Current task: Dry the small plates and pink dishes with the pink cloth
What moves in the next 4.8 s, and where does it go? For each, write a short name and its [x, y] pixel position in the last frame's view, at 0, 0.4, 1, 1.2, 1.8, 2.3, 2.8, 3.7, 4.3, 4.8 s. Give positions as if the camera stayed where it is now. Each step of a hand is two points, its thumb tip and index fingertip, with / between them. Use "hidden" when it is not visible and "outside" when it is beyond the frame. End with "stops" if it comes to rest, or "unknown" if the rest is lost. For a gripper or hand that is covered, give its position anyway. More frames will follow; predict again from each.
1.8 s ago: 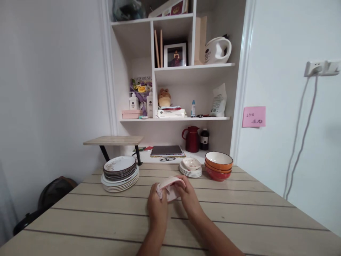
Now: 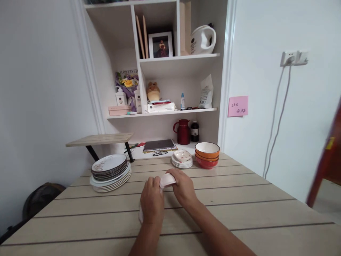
pink cloth: [161, 184] [152, 186] [158, 185] [162, 187] [155, 186] [159, 185] [157, 185] [153, 186] [163, 186] [154, 185]
left hand: [156, 188]/[159, 182] [156, 181]/[155, 182] [153, 188]/[156, 183] [157, 187]/[160, 185] [156, 184]/[155, 181] [155, 187]/[157, 182] [159, 181]/[159, 181] [158, 178]/[160, 184] [153, 192]/[159, 187] [158, 179]/[158, 179]
right hand: [173, 182]/[165, 178] [168, 181]/[165, 178] [171, 184]/[165, 168] [171, 188]/[160, 178] [169, 179]/[167, 172] [171, 186]/[163, 178] [170, 175]/[170, 170] [167, 179]/[165, 171] [173, 186]/[162, 174] [168, 177]/[166, 172]

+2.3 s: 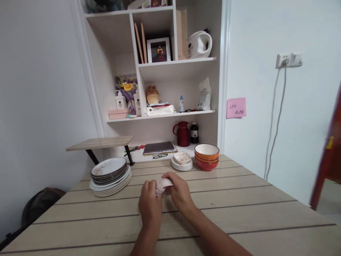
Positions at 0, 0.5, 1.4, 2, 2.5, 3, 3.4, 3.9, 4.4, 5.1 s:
pink cloth: [159, 188] [157, 189] [152, 190] [162, 190] [153, 189] [162, 192] [155, 189] [160, 190] [163, 191] [159, 189]
left hand: [155, 191]/[157, 186] [159, 185]/[159, 184] [157, 182]/[159, 188] [153, 196]/[159, 190] [157, 183]/[158, 183] [155, 197]/[159, 190] [159, 183]/[158, 184] [153, 195]/[158, 189] stops
right hand: [171, 189]/[162, 181] [169, 178]/[169, 173] [167, 182]/[165, 174] [172, 190]/[162, 178] [167, 180]/[165, 176] [171, 195]/[160, 187] [168, 182]/[167, 174] [173, 190]/[165, 177] [170, 193]/[161, 187] [170, 183]/[170, 168]

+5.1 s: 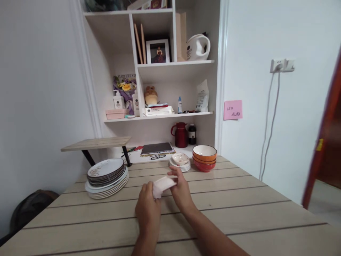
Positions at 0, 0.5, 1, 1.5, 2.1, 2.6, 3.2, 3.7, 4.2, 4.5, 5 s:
pink cloth: [158, 190] [158, 191] [150, 190] [148, 190] [162, 191] [157, 192] [159, 191] [157, 192] [155, 191] [159, 193] [151, 191]
left hand: [153, 196]/[156, 186] [149, 198]/[155, 187] [150, 191]/[151, 187] [152, 188]/[154, 191] [151, 196]/[158, 189] [150, 194]/[154, 190] [152, 196]/[157, 189] [153, 192]/[155, 188] [156, 191]/[157, 184] [151, 196]/[156, 190] [156, 185]/[155, 185]
right hand: [169, 184]/[170, 169] [173, 187]/[163, 179] [167, 187]/[163, 186] [161, 184]/[163, 176] [171, 186]/[162, 171] [166, 191]/[158, 187] [169, 187]/[163, 172] [167, 187]/[163, 183] [168, 182]/[167, 173] [171, 186]/[162, 180] [165, 185]/[163, 179]

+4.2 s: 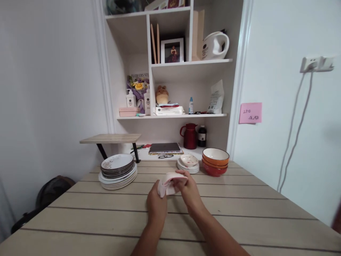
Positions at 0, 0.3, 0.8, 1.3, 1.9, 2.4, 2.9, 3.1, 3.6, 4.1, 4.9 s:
left hand: [164, 188]/[164, 182] [158, 193]/[163, 188] [163, 183]/[162, 183] [161, 193]/[164, 187] [166, 183]/[167, 188] [160, 194]/[165, 190] [165, 182]/[166, 184] [162, 188]/[162, 183] [159, 191]/[162, 188] [161, 187]/[160, 182] [167, 184]/[165, 182]
right hand: [176, 181]/[175, 172] [179, 186]/[170, 178] [173, 183]/[171, 178] [180, 189]/[171, 172] [173, 179]/[171, 176] [179, 190]/[166, 181] [175, 180]/[172, 174] [176, 181]/[174, 171] [178, 187]/[169, 181] [173, 182]/[172, 176] [176, 178]/[175, 171]

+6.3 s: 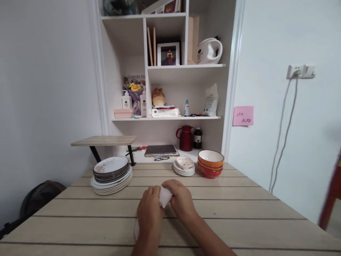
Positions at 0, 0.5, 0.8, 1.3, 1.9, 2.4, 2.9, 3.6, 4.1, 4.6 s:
small pink square dish: [167, 193] [166, 188] [168, 189] [168, 188] [169, 190] [166, 187] stops
pink cloth: [164, 197] [154, 193] [163, 194] [156, 193] [163, 196] [152, 193] [163, 193] [156, 193] [162, 195] [152, 193]
left hand: [155, 201]/[161, 195] [158, 188]/[160, 188] [156, 198]/[161, 192] [157, 191]/[157, 186] [155, 198]/[160, 193] [158, 187]/[159, 190] [154, 199]/[159, 190] [159, 191]/[158, 186] [153, 199]/[158, 191] [158, 187]/[160, 193]
right hand: [174, 198]/[161, 187] [170, 188]/[168, 179] [173, 192]/[166, 180] [171, 184]/[168, 178] [175, 191]/[165, 181] [168, 185]/[165, 180] [176, 194]/[164, 182] [169, 184]/[169, 178] [174, 194]/[163, 184] [169, 186]/[168, 177]

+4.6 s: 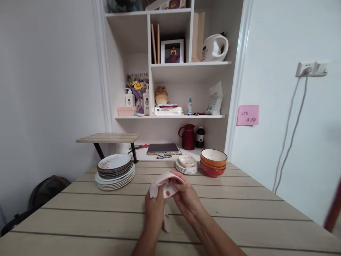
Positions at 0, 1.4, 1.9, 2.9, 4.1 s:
pink cloth: [155, 190] [159, 188] [165, 189] [167, 190] [167, 192]
left hand: [161, 183]/[163, 190] [159, 187]/[160, 185] [157, 196]/[161, 187] stops
right hand: [172, 183]/[171, 174] [172, 181]/[170, 177] [178, 190]/[167, 182] stops

